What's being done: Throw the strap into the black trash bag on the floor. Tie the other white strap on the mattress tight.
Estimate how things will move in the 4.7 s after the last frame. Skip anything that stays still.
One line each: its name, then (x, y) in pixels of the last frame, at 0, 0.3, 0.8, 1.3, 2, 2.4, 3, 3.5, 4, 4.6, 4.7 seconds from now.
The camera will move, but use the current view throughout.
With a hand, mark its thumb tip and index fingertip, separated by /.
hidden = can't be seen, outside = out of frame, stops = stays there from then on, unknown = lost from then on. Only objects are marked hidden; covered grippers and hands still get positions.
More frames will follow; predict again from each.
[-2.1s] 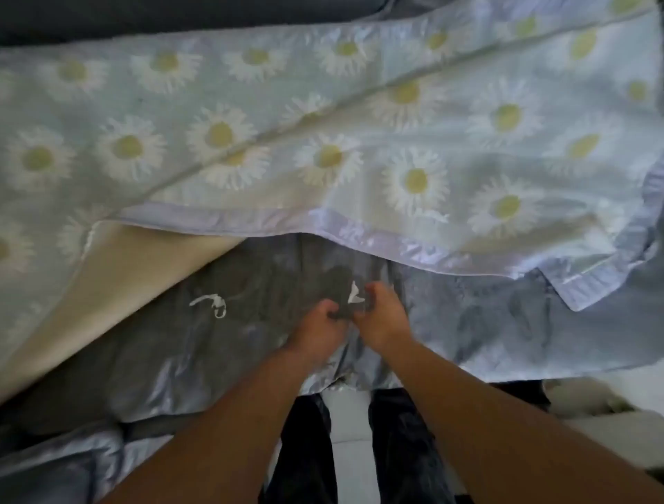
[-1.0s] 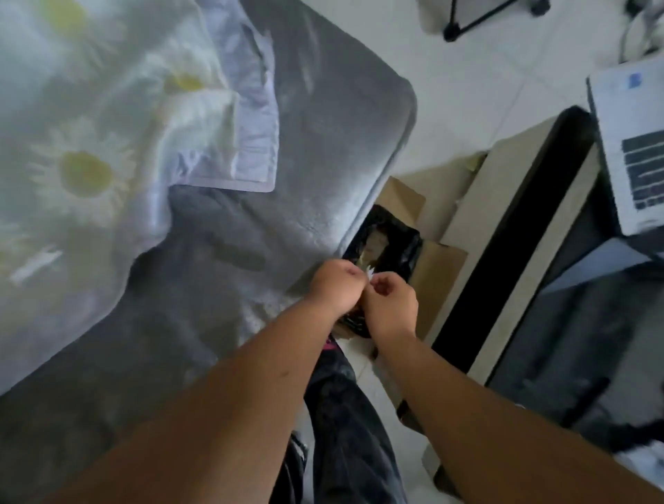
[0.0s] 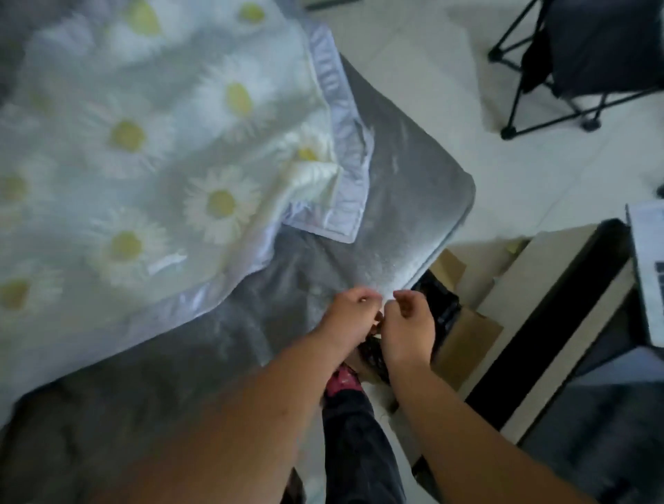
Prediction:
flat white strap: (166, 262) (166, 262) (229, 286) (305, 315) (412, 333) hidden hidden hidden hidden hidden hidden
curled white strap: outside outside outside outside outside outside outside (61, 486) (304, 360) (412, 330) (403, 331)
left hand: (381, 301)/(387, 305) (189, 277)/(192, 278) (167, 266)/(177, 271) (301, 316)/(307, 324) (414, 341)/(417, 333) (286, 363)/(292, 367) outside (44, 502)/outside (292, 369)/(302, 374) (420, 335)/(419, 332) (418, 339)/(413, 332)
right hand: (391, 303)/(390, 294) (205, 262)/(198, 255) (183, 262)/(172, 261) (308, 321)/(303, 312) (425, 341)/(426, 333) (296, 377)/(286, 377) outside/(14, 503) (48, 503)/outside (301, 375)/(293, 373) (421, 336)/(420, 330) (420, 339)/(428, 330)

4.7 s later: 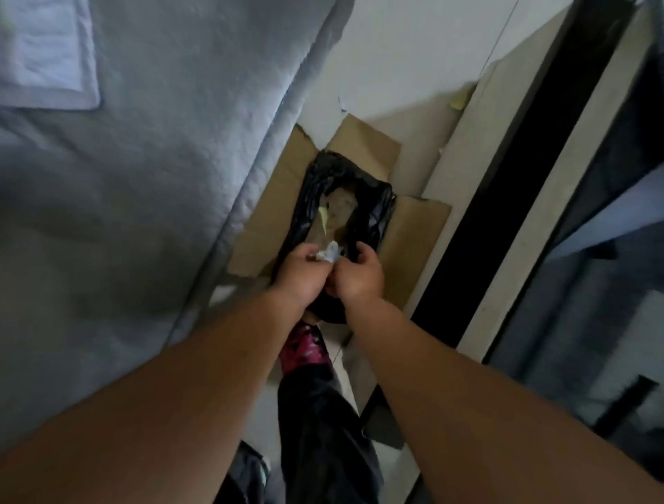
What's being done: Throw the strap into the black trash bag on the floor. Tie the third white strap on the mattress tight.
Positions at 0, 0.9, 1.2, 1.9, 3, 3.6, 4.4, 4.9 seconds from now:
curled white strap: (329, 253) (320, 265) (320, 265) (320, 265) hidden hidden hidden hidden
daisy-print mat with lavender trim: (47, 54) (47, 54) outside outside outside outside outside outside
left hand: (334, 259)/(329, 250) outside outside outside outside outside outside outside
right hand: (339, 258)/(352, 243) outside (30, 43)/outside outside outside outside outside outside

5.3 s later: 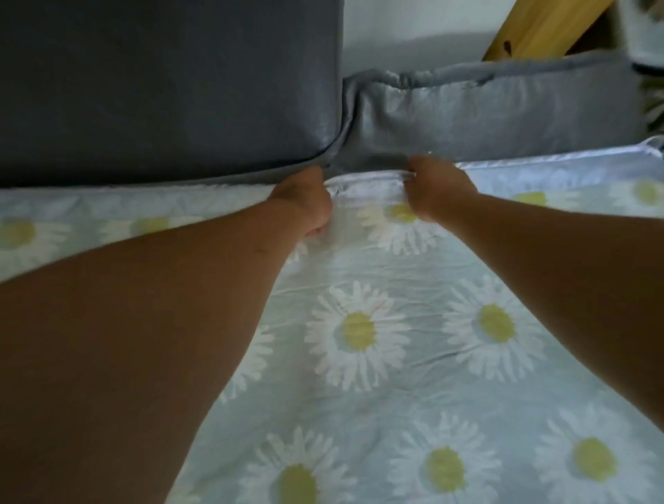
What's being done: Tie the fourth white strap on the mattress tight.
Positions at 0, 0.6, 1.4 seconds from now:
daisy-print mat with lavender trim: (368, 353) (363, 347) (238, 434)
left hand: (321, 200)/(324, 192) (332, 186)/(329, 152) outside
right hand: (413, 182)/(410, 175) (391, 178)/(400, 162) outside/(339, 472)

